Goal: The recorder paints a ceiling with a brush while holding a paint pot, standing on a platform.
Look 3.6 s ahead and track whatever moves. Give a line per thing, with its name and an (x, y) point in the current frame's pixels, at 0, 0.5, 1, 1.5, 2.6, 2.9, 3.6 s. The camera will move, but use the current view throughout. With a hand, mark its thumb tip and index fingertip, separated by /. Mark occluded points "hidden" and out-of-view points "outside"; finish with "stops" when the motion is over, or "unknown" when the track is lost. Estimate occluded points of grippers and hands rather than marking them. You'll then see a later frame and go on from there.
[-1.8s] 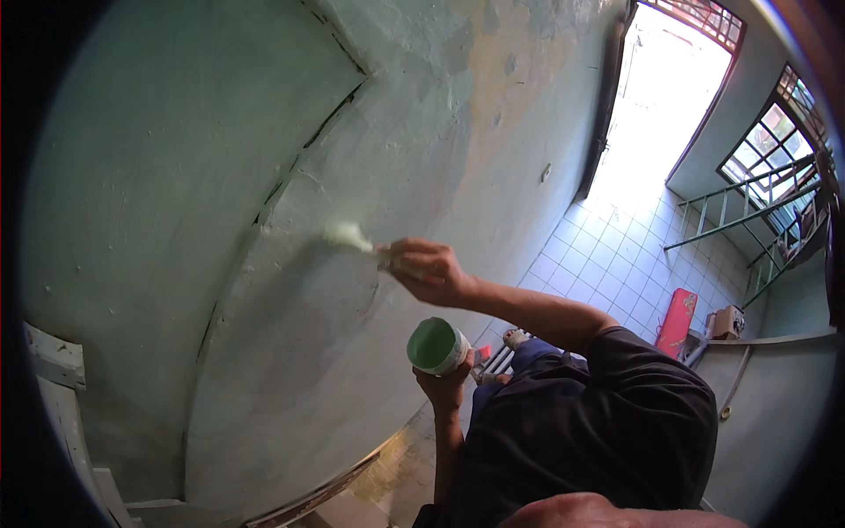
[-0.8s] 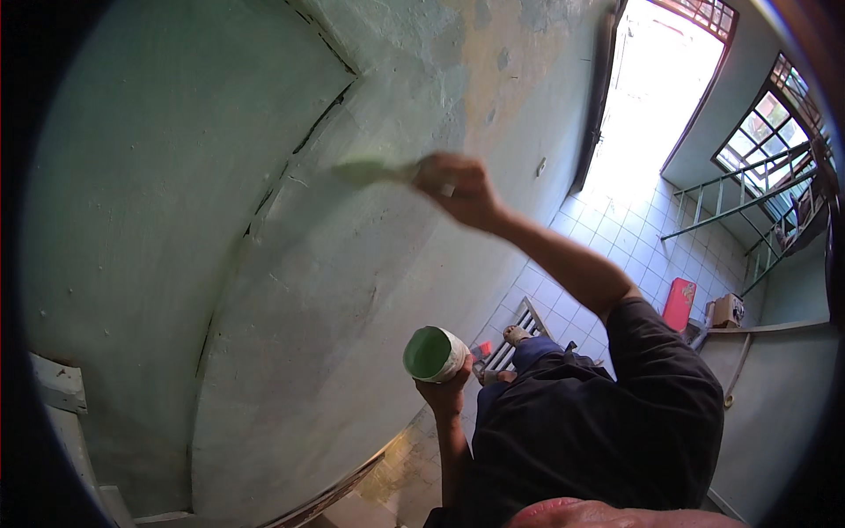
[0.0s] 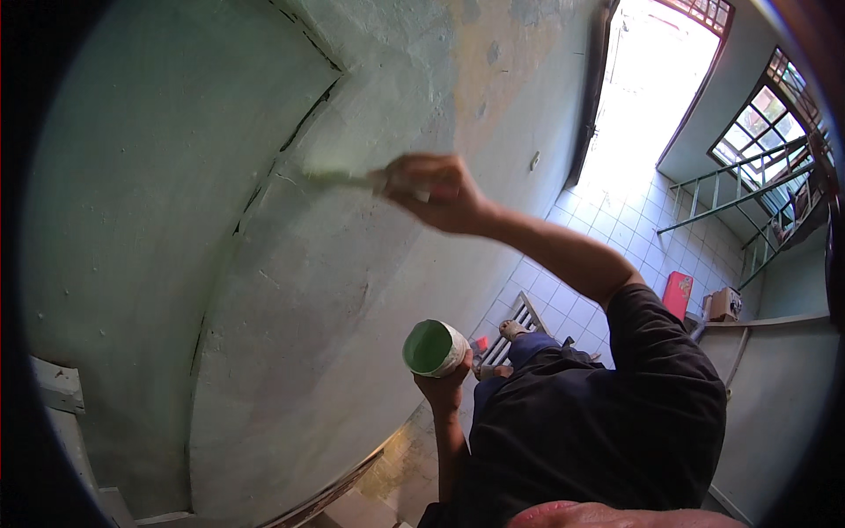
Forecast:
paintbrush coated in pale green paint: (359, 180) (458, 33) (383, 98) (376, 124) (381, 210) (482, 93) (389, 199)
small white pot of green paint: (434, 348) (436, 358) (440, 350) (432, 365) (431, 368) (429, 376) (426, 374)
left hand: (470, 353)/(441, 339) (470, 360)/(443, 347) (476, 356)/(447, 341) (467, 364)/(437, 353) (465, 368)/(433, 357) (462, 374)/(429, 364) (461, 371)/(426, 362)
right hand: (390, 184)/(388, 181) (464, 48)/(462, 41) (410, 108)/(408, 101) (390, 151)/(389, 150) (410, 228)/(407, 229) (489, 104)/(490, 102) (416, 218)/(416, 217)

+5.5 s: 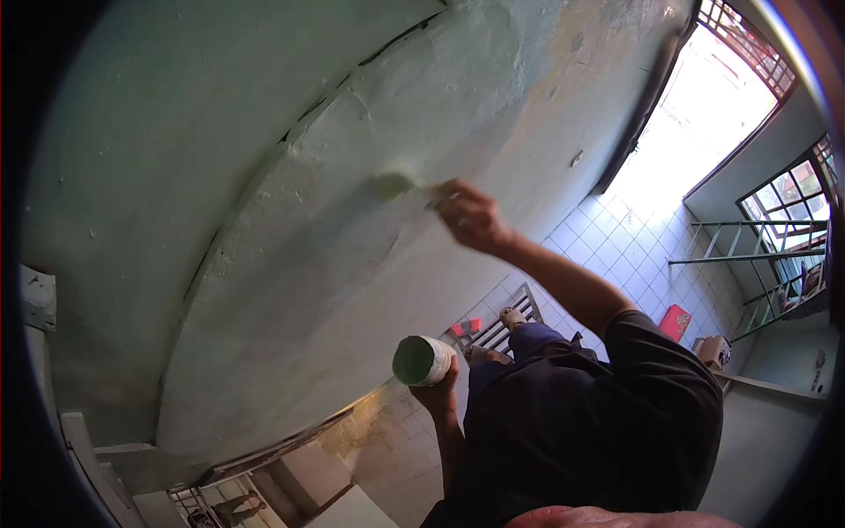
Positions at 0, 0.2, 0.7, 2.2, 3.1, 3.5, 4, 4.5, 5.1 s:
paintbrush coated in pale green paint: (417, 187) (513, 122) (350, 266) (335, 297) (361, 247) (555, 107) (399, 227) (580, 109) (471, 165)
left hand: (455, 359)/(418, 350) (454, 362)/(420, 353) (447, 370)/(410, 365) (452, 373)/(414, 369) (455, 371)/(419, 364) (461, 371)/(426, 361) (458, 369)/(418, 359) (462, 370)/(427, 360) (457, 372)/(417, 362)
right hand: (438, 212)/(436, 212) (512, 154)/(510, 153) (380, 288)/(376, 291) (370, 310)/(360, 309) (395, 272)/(388, 274) (549, 123)/(548, 119) (431, 245)/(430, 246) (574, 114)/(579, 108) (502, 171)/(500, 176)

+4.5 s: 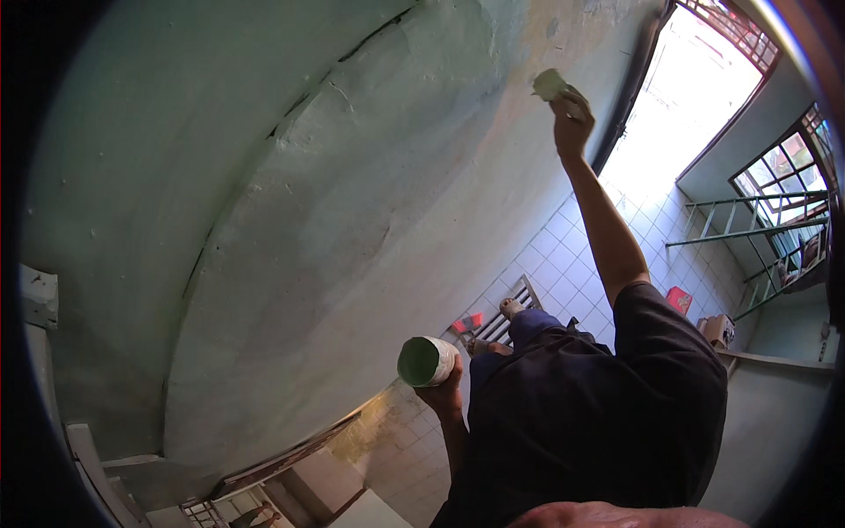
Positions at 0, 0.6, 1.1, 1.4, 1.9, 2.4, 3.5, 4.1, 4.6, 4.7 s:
paintbrush coated in pale green paint: (557, 92) (453, 155) (472, 132) (515, 108) (468, 157) (419, 204) (462, 208) (419, 265) (397, 342) (397, 353)
small white pot of green paint: (426, 362) (421, 366) (431, 360) (432, 356) (434, 348) (437, 346) (429, 334) (432, 310) (429, 328) (429, 335)
left hand: (459, 357)/(424, 349) (454, 359)/(414, 352) (463, 355)/(426, 345) (466, 352)/(430, 342) (469, 346)/(432, 333) (470, 344)/(433, 332) (457, 330)/(427, 320) (452, 324)/(412, 301) (454, 345)/(412, 321) (454, 347)/(412, 327)
right hand: (552, 98)/(556, 92) (484, 157)/(482, 163) (488, 141)/(488, 145) (536, 119)/(531, 122) (505, 153)/(503, 158) (450, 202)/(449, 208) (474, 196)/(472, 199) (436, 260)/(425, 243) (416, 336)/(400, 330) (409, 348)/(399, 344)

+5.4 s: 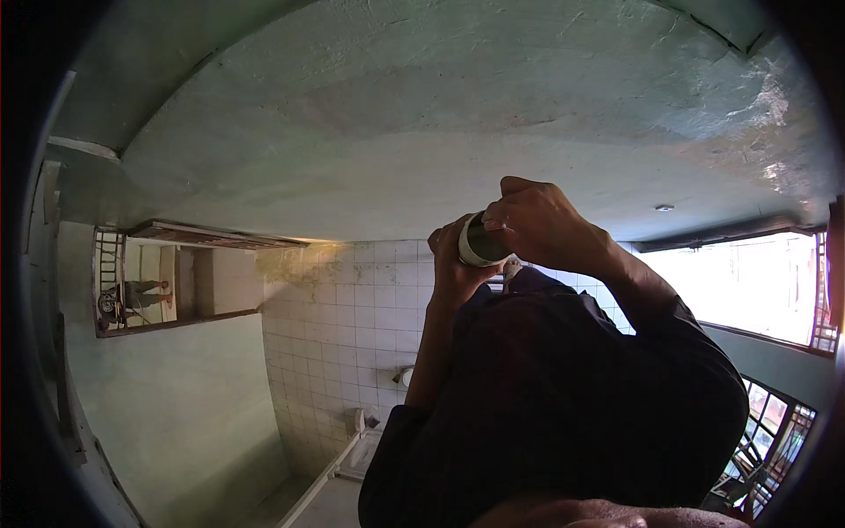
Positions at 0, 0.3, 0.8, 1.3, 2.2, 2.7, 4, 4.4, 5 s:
paintbrush coated in pale green paint: (491, 222) (497, 227) (503, 225) (508, 219) (526, 232) (535, 237) (573, 193) (564, 184) (474, 176)
small white pot of green paint: (485, 240) (485, 242) (488, 232) (493, 223) (506, 229) (510, 234) (504, 221) (504, 218) (430, 227)
left hand: (502, 259)/(478, 222) (502, 264)/(474, 222) (505, 261)/(477, 220) (512, 256)/(485, 215) (519, 264)/(498, 217) (522, 267)/(504, 224) (518, 251)/(494, 209) (518, 245)/(494, 213) (460, 246)/(426, 227)
right hand: (502, 230)/(495, 225) (504, 233)/(497, 229) (523, 242)/(522, 233) (527, 244)/(527, 228) (541, 259)/(539, 246) (551, 262)/(552, 247) (610, 210)/(611, 205) (606, 209)/(591, 205) (518, 207)/(495, 194)

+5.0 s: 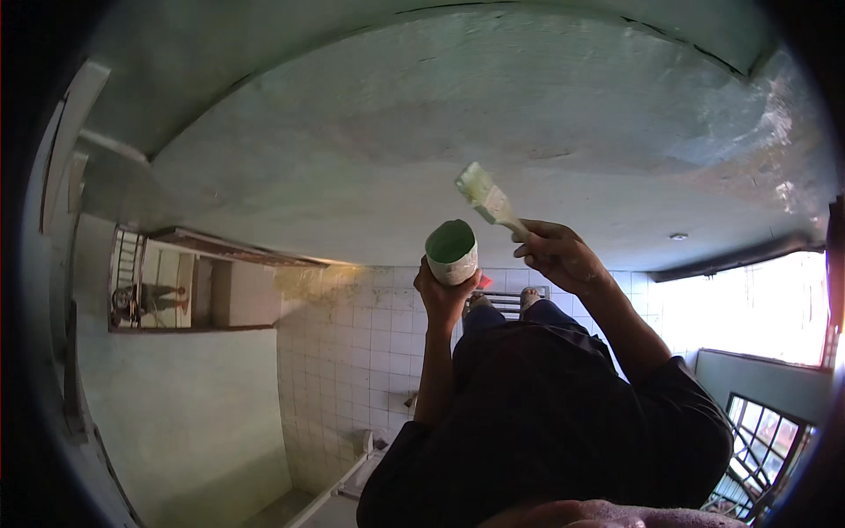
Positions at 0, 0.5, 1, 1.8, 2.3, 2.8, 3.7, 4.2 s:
paintbrush coated in pale green paint: (494, 205) (354, 159) (375, 158) (341, 158) (539, 146) (303, 164) (433, 120) (274, 137)
small white pot of green paint: (452, 252) (406, 292) (410, 293) (414, 292) (419, 284) (406, 308) (418, 301) (405, 318)
left hand: (479, 272)/(448, 252) (438, 300)/(400, 291) (442, 300)/(401, 290) (446, 300)/(407, 288) (449, 293)/(411, 280) (438, 309)/(400, 302) (449, 307)/(411, 294) (438, 318)/(399, 311)
right hand: (534, 235)/(514, 222) (354, 174)/(357, 186) (376, 176)/(387, 194) (345, 171)/(358, 187) (513, 160)/(515, 175) (302, 176)/(304, 183) (405, 131)/(403, 145) (271, 159)/(275, 164)

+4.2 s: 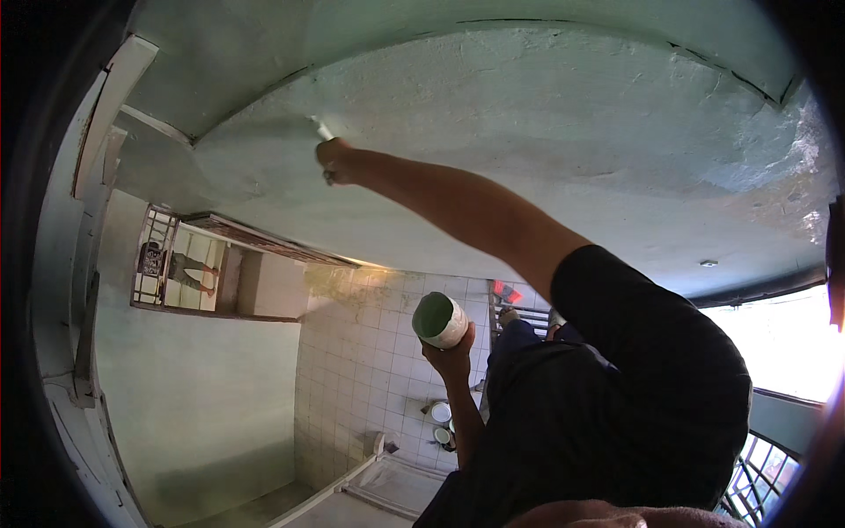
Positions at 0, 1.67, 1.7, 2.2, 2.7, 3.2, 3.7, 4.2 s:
paintbrush coated in pale green paint: (323, 132) (627, 173) (642, 180) (450, 155) (593, 151) (570, 136) (529, 157) (668, 183)
small white pot of green paint: (440, 321) (461, 306) (462, 305) (469, 300) (472, 296) (478, 297) (488, 297) (492, 289)
left hand: (473, 324)/(434, 314) (490, 314)/(455, 299) (492, 315)/(457, 298) (499, 312)/(465, 293) (500, 309)/(466, 290) (506, 311)/(473, 289) (515, 313)/(484, 290) (519, 307)/(486, 279)
right hand: (319, 153)/(322, 158) (612, 189)/(614, 201) (619, 186)/(620, 198) (453, 182)/(446, 187) (567, 161)/(562, 170) (569, 160)/(558, 164) (517, 179)/(511, 183) (658, 197)/(661, 208)

